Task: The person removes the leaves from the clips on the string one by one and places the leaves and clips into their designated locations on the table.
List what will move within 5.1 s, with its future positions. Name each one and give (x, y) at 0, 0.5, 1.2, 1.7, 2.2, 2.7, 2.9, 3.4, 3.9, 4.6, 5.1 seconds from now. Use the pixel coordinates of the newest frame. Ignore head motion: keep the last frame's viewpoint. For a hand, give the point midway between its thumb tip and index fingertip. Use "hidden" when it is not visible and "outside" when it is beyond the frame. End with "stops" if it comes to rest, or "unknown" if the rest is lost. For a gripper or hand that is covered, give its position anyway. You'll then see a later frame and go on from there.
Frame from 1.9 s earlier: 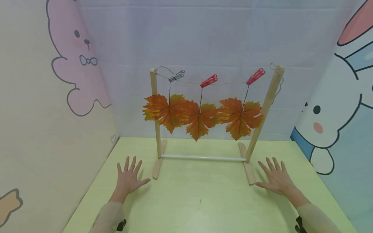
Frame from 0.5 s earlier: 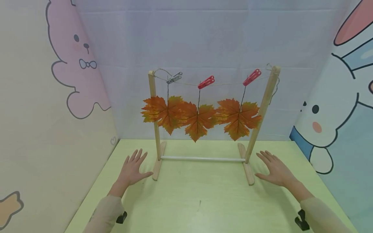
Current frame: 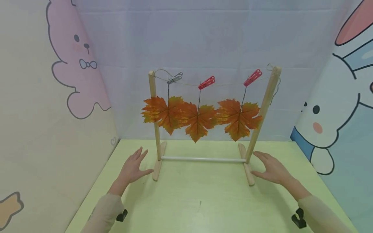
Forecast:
left hand: (148, 161) (150, 156) (153, 143) (156, 132) (160, 123) (162, 115) (164, 113) (165, 101) (167, 95) (168, 90) (169, 91)
right hand: (252, 162) (247, 158) (242, 153) (236, 148) (232, 142) (228, 137) (227, 134) (226, 132) (219, 124) (203, 107) (195, 95)

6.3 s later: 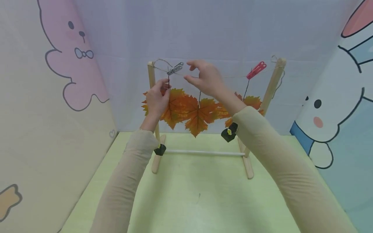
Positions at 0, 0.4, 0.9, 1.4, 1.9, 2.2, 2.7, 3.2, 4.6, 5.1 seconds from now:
orange maple leaf: (171, 107) (170, 108) (170, 108) (169, 106) (170, 109) (169, 110) (165, 116) (162, 121) (157, 133) (157, 138)
gray clothespin: (175, 69) (175, 69) (175, 71) (174, 75) (177, 70) (176, 71) (182, 79) (189, 87) (213, 117) (218, 124)
left hand: (169, 84) (169, 84) (168, 85) (168, 85) (168, 87) (168, 88) (163, 93) (161, 98) (158, 111) (157, 117)
right hand: (184, 70) (183, 69) (178, 69) (178, 72) (182, 69) (181, 69) (185, 78) (191, 85) (216, 116) (221, 123)

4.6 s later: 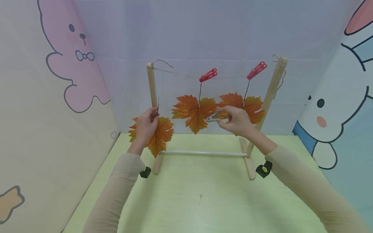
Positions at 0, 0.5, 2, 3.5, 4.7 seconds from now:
orange maple leaf: (157, 134) (157, 139) (150, 158) (145, 175) (145, 188)
gray clothespin: (213, 118) (219, 125) (231, 146) (234, 163) (233, 171)
left hand: (158, 112) (157, 118) (154, 136) (153, 154) (156, 172)
right hand: (216, 116) (221, 124) (234, 146) (238, 164) (236, 172)

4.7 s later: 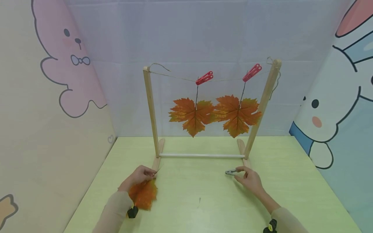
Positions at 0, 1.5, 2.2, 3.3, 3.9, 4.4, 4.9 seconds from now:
left hand: (154, 176) (153, 183) (153, 182) (152, 182) (155, 175) (158, 166) (164, 155)
right hand: (235, 174) (235, 178) (236, 178) (235, 178) (235, 176) (237, 166) (234, 158)

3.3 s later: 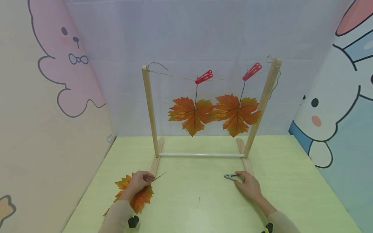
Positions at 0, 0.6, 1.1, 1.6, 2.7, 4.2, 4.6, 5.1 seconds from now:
left hand: (152, 181) (155, 174) (158, 165) (163, 155) (168, 131) (184, 105) (191, 100) (196, 97)
right hand: (235, 177) (234, 175) (237, 165) (234, 157) (226, 139) (219, 103) (216, 93) (212, 79)

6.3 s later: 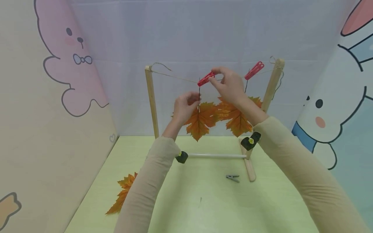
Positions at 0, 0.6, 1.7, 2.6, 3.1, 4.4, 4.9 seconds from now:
orange maple leaf: (198, 118) (196, 118) (190, 125) (182, 134) (179, 138) (171, 150) (170, 153)
red clothespin: (206, 79) (207, 80) (208, 70) (212, 86) (216, 95) (223, 120) (225, 127)
left hand: (200, 99) (199, 99) (192, 106) (185, 112) (182, 117) (176, 128) (175, 131)
right hand: (209, 74) (210, 78) (213, 69) (216, 85) (219, 94) (226, 120) (227, 126)

